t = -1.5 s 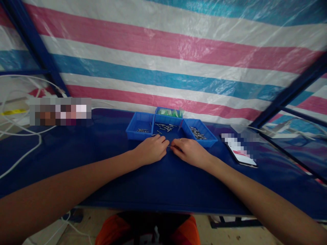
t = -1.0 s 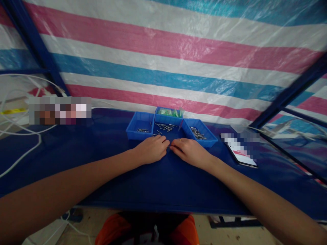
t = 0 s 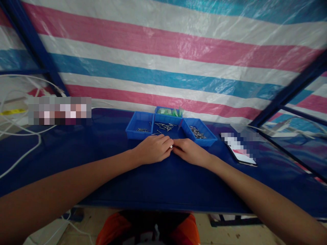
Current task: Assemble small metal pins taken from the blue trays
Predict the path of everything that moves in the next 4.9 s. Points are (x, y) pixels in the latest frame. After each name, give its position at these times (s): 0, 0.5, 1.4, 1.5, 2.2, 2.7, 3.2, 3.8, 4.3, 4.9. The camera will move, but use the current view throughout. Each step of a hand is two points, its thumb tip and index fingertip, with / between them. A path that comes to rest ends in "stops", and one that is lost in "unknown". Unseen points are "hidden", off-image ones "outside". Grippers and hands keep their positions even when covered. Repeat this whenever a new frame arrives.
small metal pin: (171, 146) (171, 145) (170, 144) (170, 144) (173, 145) (170, 143) (169, 145) (171, 143) (172, 141) (170, 138)
left hand: (171, 148)/(169, 147) (168, 147)/(166, 147) (167, 147)/(164, 148) (167, 148)/(164, 148) (170, 149)/(167, 149) (167, 146)/(165, 146) (169, 148)/(167, 149) (169, 142)/(169, 144) (169, 146)/(170, 143) (167, 138)/(166, 137)
right hand: (172, 149)/(171, 152) (171, 148)/(171, 151) (173, 146)/(173, 147) (173, 146)/(173, 146) (174, 148)/(175, 150) (172, 146)/(174, 146) (170, 149)/(170, 148) (173, 145)/(174, 147) (172, 143)/(172, 147) (174, 137)/(173, 148)

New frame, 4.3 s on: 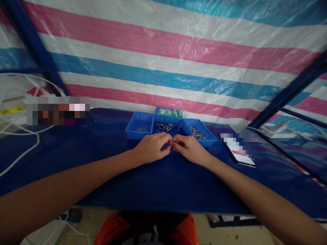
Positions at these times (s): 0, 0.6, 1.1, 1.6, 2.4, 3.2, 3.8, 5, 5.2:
left hand: (169, 147)/(170, 144) (167, 139)/(166, 138) (148, 122)/(145, 122) (161, 148)/(159, 149) (163, 147)/(159, 147) (163, 147)/(159, 148) (162, 147)/(160, 147) (164, 148)/(162, 147) (164, 148)/(162, 148)
right hand: (172, 143)/(172, 147) (173, 138)/(173, 149) (168, 151)/(165, 142) (167, 148)/(163, 139) (165, 143)/(162, 136) (162, 133)/(160, 135) (166, 144)/(167, 143) (172, 148)/(173, 149) (172, 148)/(173, 149)

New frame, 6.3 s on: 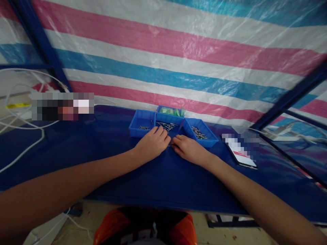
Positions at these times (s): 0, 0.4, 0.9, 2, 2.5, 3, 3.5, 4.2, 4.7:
left hand: (166, 141)/(165, 140) (159, 136)/(160, 136) (166, 148)/(164, 149) (168, 147)/(165, 147) (172, 150)/(170, 149) (169, 146)/(165, 146) stops

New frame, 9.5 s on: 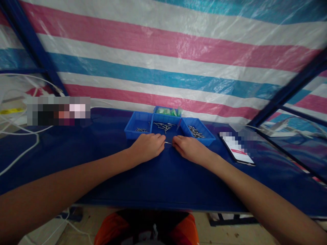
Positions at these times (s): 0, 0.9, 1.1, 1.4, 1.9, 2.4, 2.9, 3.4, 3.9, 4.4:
small metal pin: (169, 143) (179, 128) hidden hidden hidden hidden hidden hidden hidden hidden
small metal pin: (166, 132) (166, 132) (166, 132) (166, 132) (166, 132) (157, 135) hidden hidden hidden (167, 145)
left hand: (164, 143)/(161, 144) (162, 146)/(159, 146) (161, 145)/(158, 145) (162, 145)/(159, 145) (161, 145)/(159, 144) (160, 146)/(158, 143) (152, 142)/(154, 139) (158, 145)/(159, 145) (161, 145)/(161, 145) (165, 147)/(161, 146)
right hand: (175, 145)/(176, 146) (183, 130)/(183, 130) (196, 123)/(197, 125) (176, 136)/(173, 132) (165, 143)/(163, 134) (164, 145)/(159, 137) (165, 144)/(160, 137) (168, 147)/(163, 141) (169, 146)/(169, 147) (171, 146)/(172, 147)

